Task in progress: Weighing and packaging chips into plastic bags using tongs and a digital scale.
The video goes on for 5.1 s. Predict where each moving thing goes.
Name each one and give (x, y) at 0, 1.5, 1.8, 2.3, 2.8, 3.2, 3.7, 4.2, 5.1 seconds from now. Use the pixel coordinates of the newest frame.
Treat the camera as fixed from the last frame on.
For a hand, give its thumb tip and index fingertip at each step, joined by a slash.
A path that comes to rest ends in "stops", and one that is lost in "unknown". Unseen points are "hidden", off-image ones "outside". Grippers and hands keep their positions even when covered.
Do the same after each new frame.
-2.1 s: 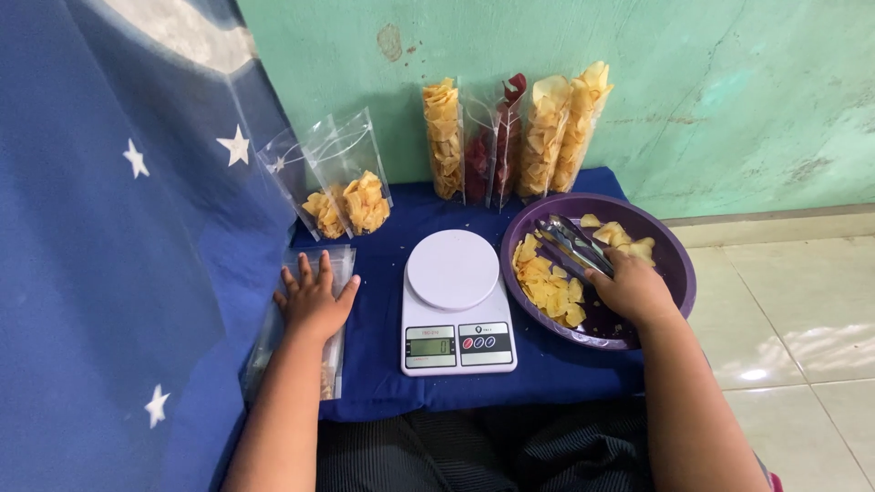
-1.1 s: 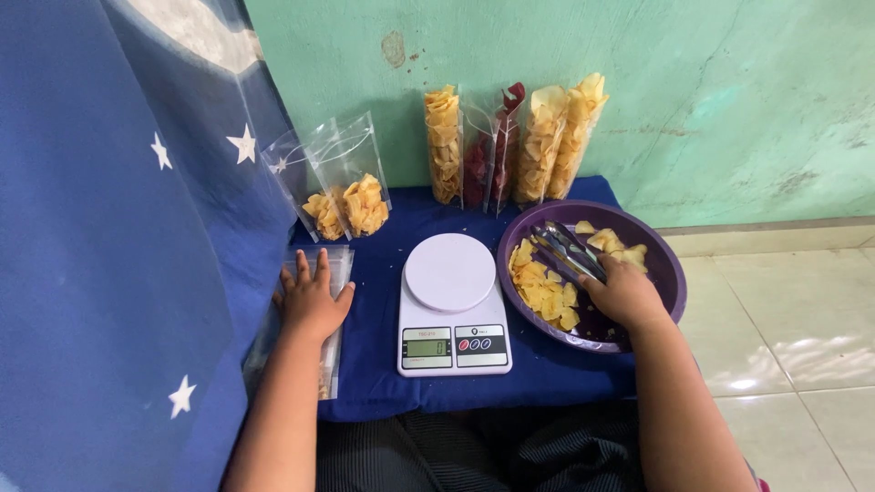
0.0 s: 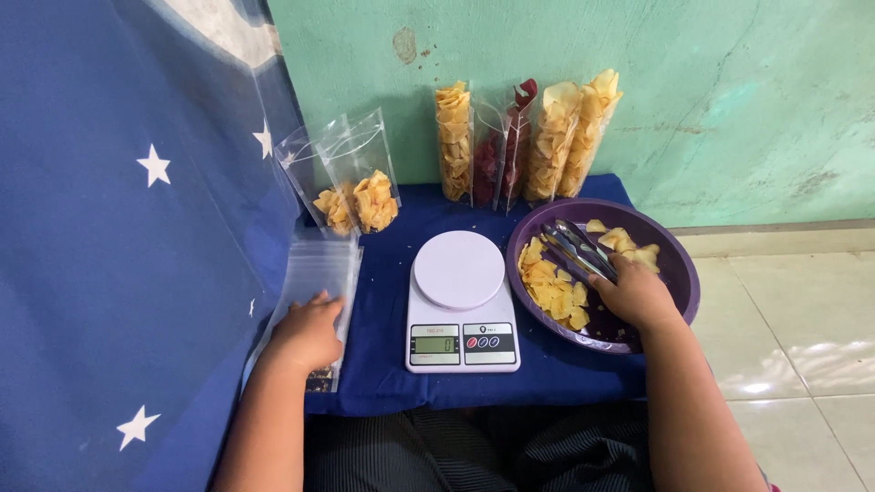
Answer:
clear bag of orange-yellow chips: (455, 141) (388, 142) (376, 143) (364, 168) (432, 220) (441, 211) stops
metal tongs: (582, 251) (556, 254) (526, 277) (565, 262) (581, 256) (583, 258) (583, 255) (594, 251) (598, 250)
left hand: (337, 343)/(339, 303) (415, 181)/(356, 153) (402, 178)/(356, 152) (381, 197)/(342, 165) (446, 253)/(413, 213) (393, 255)/(386, 231) (378, 251)/(396, 252) (384, 254)/(400, 255) (478, 260)/(409, 214)
right hand: (595, 279)/(611, 262) (571, 283)/(582, 266) (550, 301)/(554, 281) (582, 291)/(590, 270) (594, 287)/(607, 266) (595, 286)/(610, 267) (596, 282)/(613, 264) (604, 277)/(621, 260) (607, 280)/(626, 262)

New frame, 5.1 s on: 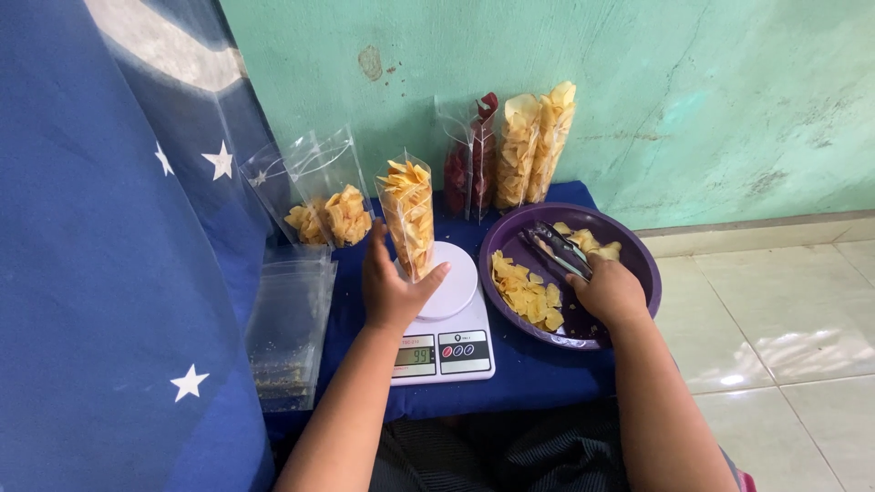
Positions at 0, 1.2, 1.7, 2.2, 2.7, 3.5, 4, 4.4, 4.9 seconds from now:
clear bag of orange-yellow chips: (409, 217) (408, 254) (409, 253) (409, 254) (406, 254) (411, 260) (414, 260) (410, 254) (409, 251)
metal tongs: (562, 251) (534, 254) (529, 264) (538, 261) (569, 274) (527, 265) (527, 269) (510, 263) (506, 257)
left hand: (446, 266)/(377, 225) (382, 274)/(379, 242) (381, 273)/(379, 241) (382, 274)/(376, 242) (381, 276)/(375, 243) (383, 274)/(384, 246) (387, 279)/(383, 246) (389, 282)/(379, 247) (389, 274)/(376, 248)
right hand: (571, 280)/(589, 262) (546, 283)/(558, 241) (543, 286)/(550, 259) (557, 283)/(563, 258) (592, 293)/(597, 280) (542, 294)/(549, 272) (541, 293)/(548, 274) (520, 292)/(529, 274) (516, 285)/(524, 273)

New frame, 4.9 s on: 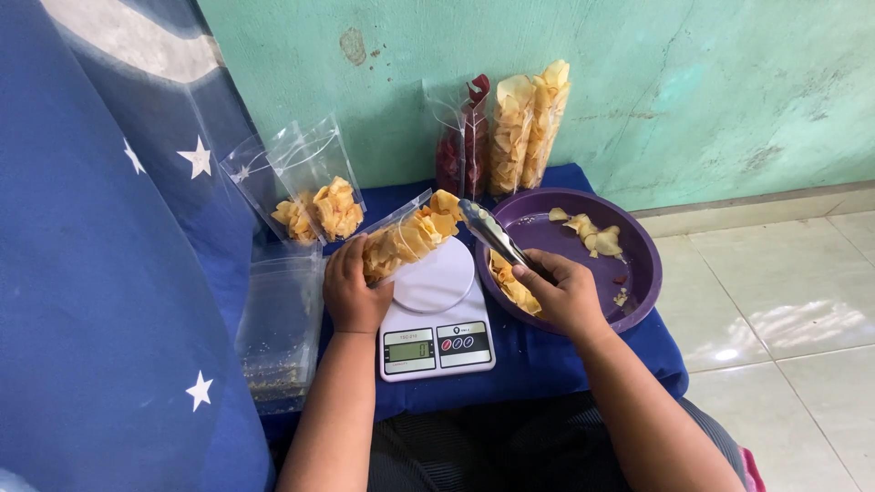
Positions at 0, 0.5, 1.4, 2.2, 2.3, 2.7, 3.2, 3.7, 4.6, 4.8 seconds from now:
metal tongs: (502, 242) (502, 239) (561, 256) (505, 274) (502, 273) (492, 273) (480, 268) (527, 247) (523, 241) (532, 233)
single yellow chip: hidden hidden (437, 280) (437, 280) (437, 280) (437, 280) (437, 280) (474, 249) hidden hidden
right hand: (513, 271)/(521, 258) (514, 269)/(522, 257) (587, 276)/(595, 271) (537, 278)/(523, 257) (535, 271)/(518, 256) (519, 266)/(508, 263) (514, 267)/(497, 260) (570, 250)/(561, 243) (550, 261)/(555, 230) (567, 246)/(568, 224)

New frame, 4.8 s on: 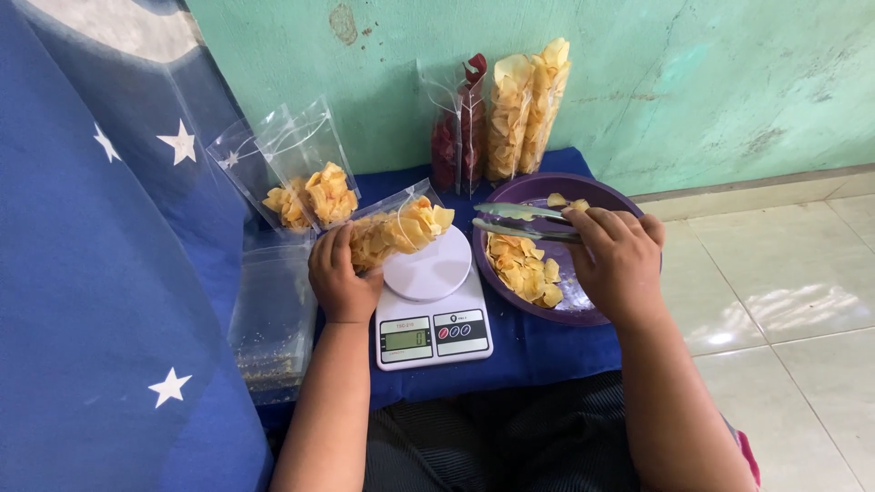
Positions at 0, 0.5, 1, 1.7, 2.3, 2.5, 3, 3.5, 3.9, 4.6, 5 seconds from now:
metal tongs: (530, 221) (516, 227) (560, 220) (528, 239) (512, 245) (511, 242) (513, 237) (513, 227) (550, 227) (543, 241) (517, 247)
right hand: (567, 234)/(568, 212) (557, 230)/(552, 223) (595, 235)/(593, 215) (553, 272)/(552, 232) (532, 277)/(537, 246) (531, 275)/(537, 245) (533, 270)/(540, 242) (530, 266)/(540, 238) (578, 259)/(585, 238) (574, 262)/(565, 229) (557, 260)/(540, 237)

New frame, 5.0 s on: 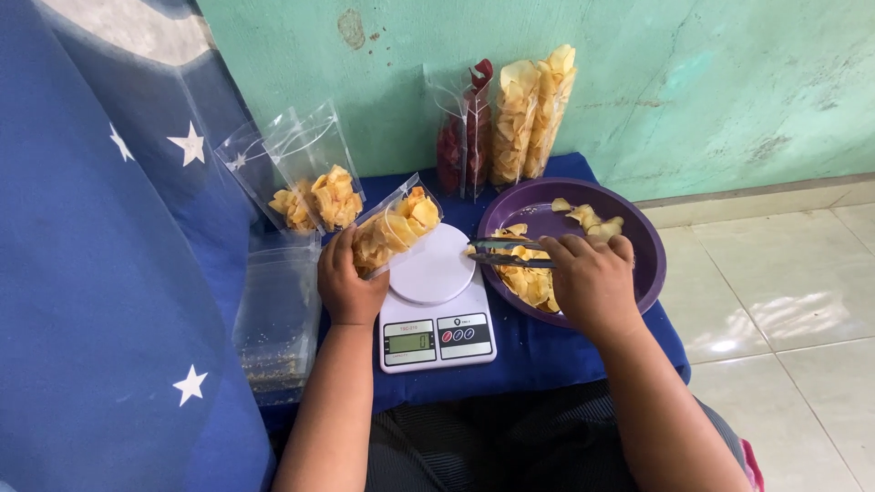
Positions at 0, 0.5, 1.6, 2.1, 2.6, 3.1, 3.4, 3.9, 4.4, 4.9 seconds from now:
clear bag of orange-yellow chips: (388, 230) (387, 231) (387, 229) (388, 231) (395, 236) (415, 240) (439, 237) stops
metal tongs: (521, 251) (514, 255) (496, 266) (562, 242) (523, 242) (542, 238) (555, 243) (570, 243) (574, 255) (569, 254)
small chip fragment: (469, 250) (466, 245) (443, 269) hidden hidden hidden hidden hidden hidden hidden
left hand: (381, 254)/(355, 228) (379, 254)/(354, 229) (379, 254)/(355, 228) (376, 252)/(353, 227) (376, 257)/(362, 226) (388, 257)/(388, 223) (406, 250)/(416, 215) stops
right hand: (561, 265)/(544, 242) (543, 273)/(537, 251) (529, 266)/(515, 257) (600, 266)/(595, 240) (546, 274)/(549, 232) (567, 274)/(571, 231) (581, 279)/(588, 243) (590, 278)/(599, 247) (600, 286)/(609, 257) (595, 288)/(602, 258)

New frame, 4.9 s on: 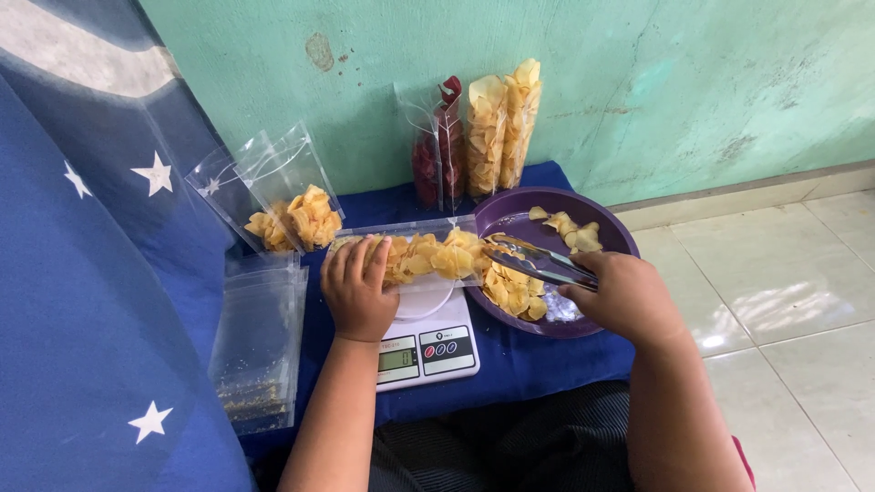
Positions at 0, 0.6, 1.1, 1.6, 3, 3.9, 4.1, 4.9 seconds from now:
clear bag of orange-yellow chips: (414, 254) (415, 255) (410, 252) (407, 252) (391, 246) (398, 256) stops
metal tongs: (543, 261) (535, 254) (549, 265) (565, 259) (557, 251) (516, 267) (519, 266) (553, 255)
left hand: (384, 273)/(390, 237) (379, 274)/(391, 237) (380, 274)/(385, 236) (382, 274)/(383, 237) (365, 274)/(357, 238) (371, 273)/(376, 238) stops
right hand: (569, 294)/(574, 263) (559, 287)/(564, 255) (578, 288)/(583, 266) (594, 286)/(600, 265) (586, 283)/(595, 256) (540, 290)/(545, 261) (544, 285)/(549, 258) (575, 275)/(584, 253)

